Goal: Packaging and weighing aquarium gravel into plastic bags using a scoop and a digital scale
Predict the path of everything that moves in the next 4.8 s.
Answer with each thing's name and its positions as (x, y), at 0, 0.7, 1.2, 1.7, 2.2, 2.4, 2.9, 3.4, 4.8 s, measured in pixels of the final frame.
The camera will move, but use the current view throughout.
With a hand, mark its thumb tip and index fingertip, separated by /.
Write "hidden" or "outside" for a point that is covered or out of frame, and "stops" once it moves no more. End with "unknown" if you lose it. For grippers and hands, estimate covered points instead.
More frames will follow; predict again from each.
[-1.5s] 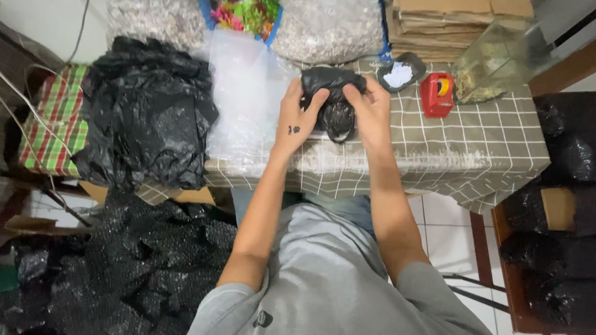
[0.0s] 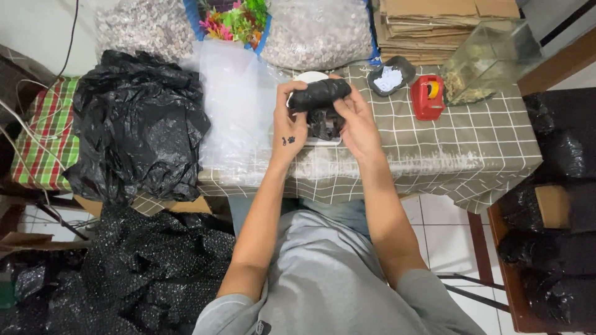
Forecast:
black plastic-wrapped package: (319, 96) (324, 89) (316, 85) (309, 87) (312, 93) (318, 93) (324, 101) (314, 103) (320, 114)
left hand: (299, 99)/(302, 86) (318, 106)/(305, 84) (304, 94)/(290, 74) (297, 97)/(282, 85) (305, 108)/(291, 101) (311, 110)/(302, 107) (318, 120)/(321, 89) (314, 120)/(320, 81) (318, 121)/(325, 94)
right hand: (335, 99)/(337, 78) (334, 89)/(355, 65) (309, 109)/(338, 77) (318, 105)/(344, 76) (343, 94)/(350, 85) (343, 96)/(347, 85) (338, 101)/(349, 88) (328, 107)/(333, 94) (334, 112)/(327, 98)

